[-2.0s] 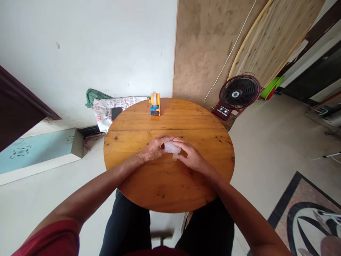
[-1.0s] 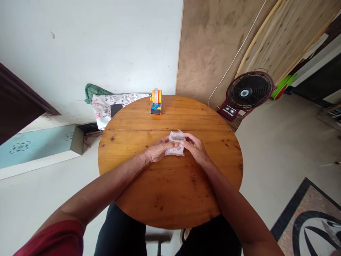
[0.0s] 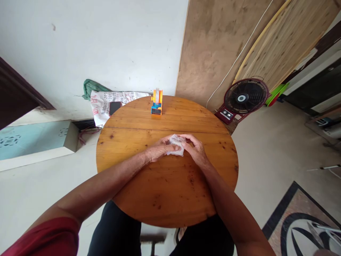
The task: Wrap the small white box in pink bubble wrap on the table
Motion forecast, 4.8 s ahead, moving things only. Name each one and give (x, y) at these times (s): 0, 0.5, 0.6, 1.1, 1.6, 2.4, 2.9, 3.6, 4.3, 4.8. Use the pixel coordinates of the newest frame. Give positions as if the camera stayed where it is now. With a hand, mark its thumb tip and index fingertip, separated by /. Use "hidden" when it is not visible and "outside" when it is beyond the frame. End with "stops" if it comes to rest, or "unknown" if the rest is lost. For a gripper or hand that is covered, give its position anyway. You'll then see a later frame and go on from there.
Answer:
left hand: (180, 148)/(183, 139) (181, 149)/(183, 139) (182, 150)/(183, 139) (183, 151)/(184, 141) (180, 147)/(181, 139) (174, 140)/(178, 137) (173, 141)/(179, 136) (172, 140)/(176, 136) (177, 143)/(176, 138) (176, 145)/(176, 135)
right hand: (182, 143)/(179, 138) (185, 142)/(183, 138) (186, 141)/(184, 140) (186, 142)/(181, 144) (182, 145)/(177, 146) (177, 149)/(174, 142) (175, 151)/(182, 131) (175, 151)/(175, 136) (174, 151)/(173, 141) (175, 151)/(174, 140)

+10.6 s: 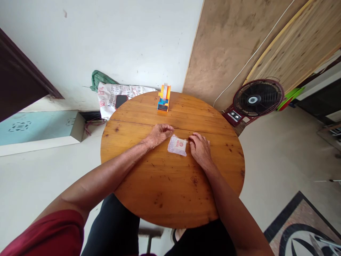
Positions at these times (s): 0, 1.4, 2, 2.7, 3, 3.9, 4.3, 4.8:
small white box with red logo: (179, 144) (178, 146) (180, 146) (180, 154) (179, 159) (179, 156) stops
pink bubble wrap sheet: (177, 146) (178, 148) (179, 149) (180, 151) (181, 154) (182, 152) (180, 147) (181, 147)
left hand: (173, 133)/(173, 133) (178, 143)/(180, 139) (179, 144)/(181, 141) (181, 155)/(186, 138) (182, 152)/(187, 138) (183, 140)/(184, 147) (180, 133)/(184, 132) (180, 139)/(180, 138)
right hand: (192, 142)/(188, 138) (183, 145)/(182, 142) (185, 144)/(182, 146) (199, 137)/(196, 138) (202, 135)/(198, 136) (204, 132)/(198, 134) (197, 134)/(195, 133) (196, 137)/(196, 133)

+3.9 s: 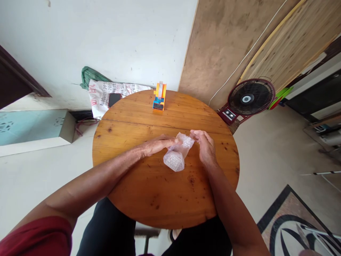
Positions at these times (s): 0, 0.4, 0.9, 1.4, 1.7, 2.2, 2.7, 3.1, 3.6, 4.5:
pink bubble wrap sheet: (178, 152) (176, 146) (178, 147) (175, 150) (179, 145) (177, 143) (176, 142) (176, 139) (173, 138) (175, 135)
left hand: (179, 140)/(180, 147) (176, 133)/(181, 132) (176, 139)/(176, 137) (181, 143)/(186, 140) (178, 135)/(179, 134) (178, 139)/(170, 135) (174, 144)/(175, 135) (162, 132)/(165, 126) (158, 130)/(160, 129) (160, 126)/(163, 122)
right hand: (200, 131)/(194, 133) (193, 134)/(191, 133) (192, 136)/(192, 133) (181, 144)/(181, 139) (191, 137)/(191, 139) (188, 137)/(186, 139) (183, 141)/(182, 139) (192, 138)/(192, 138) (195, 140)/(193, 135) (196, 133)/(195, 137)

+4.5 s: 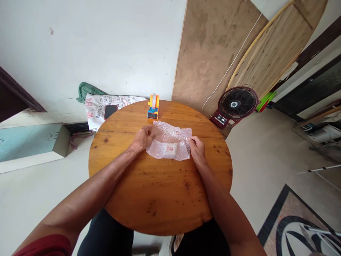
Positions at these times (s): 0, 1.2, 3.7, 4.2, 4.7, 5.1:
pink bubble wrap sheet: (169, 142) (169, 156) (163, 152) (167, 152) stops
left hand: (154, 134)/(157, 129) (173, 211)/(170, 213) unknown
right hand: (189, 139)/(188, 142) (190, 141)/(188, 143) (164, 158)/(161, 154) (178, 140)/(176, 135) (176, 145)/(179, 134) (177, 145)/(182, 135)

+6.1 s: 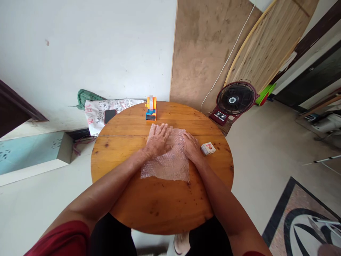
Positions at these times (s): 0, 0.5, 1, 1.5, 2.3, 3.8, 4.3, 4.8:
small white box with red logo: (208, 149) (208, 149) (208, 149) (208, 149) (208, 149) hidden (204, 151) (160, 146)
left hand: (173, 146)/(171, 131) (180, 162)/(182, 144) (181, 162)/(182, 143) (181, 161)/(181, 144) (179, 161)/(182, 142) (178, 172)/(178, 150) (178, 172)/(176, 154) unknown
right hand: (186, 143)/(182, 134) (185, 141)/(182, 134) (184, 141)/(182, 134) (181, 141)/(182, 133) (175, 154)/(175, 137) (190, 148)/(187, 138) (200, 149)/(199, 140) (159, 146)/(158, 146)

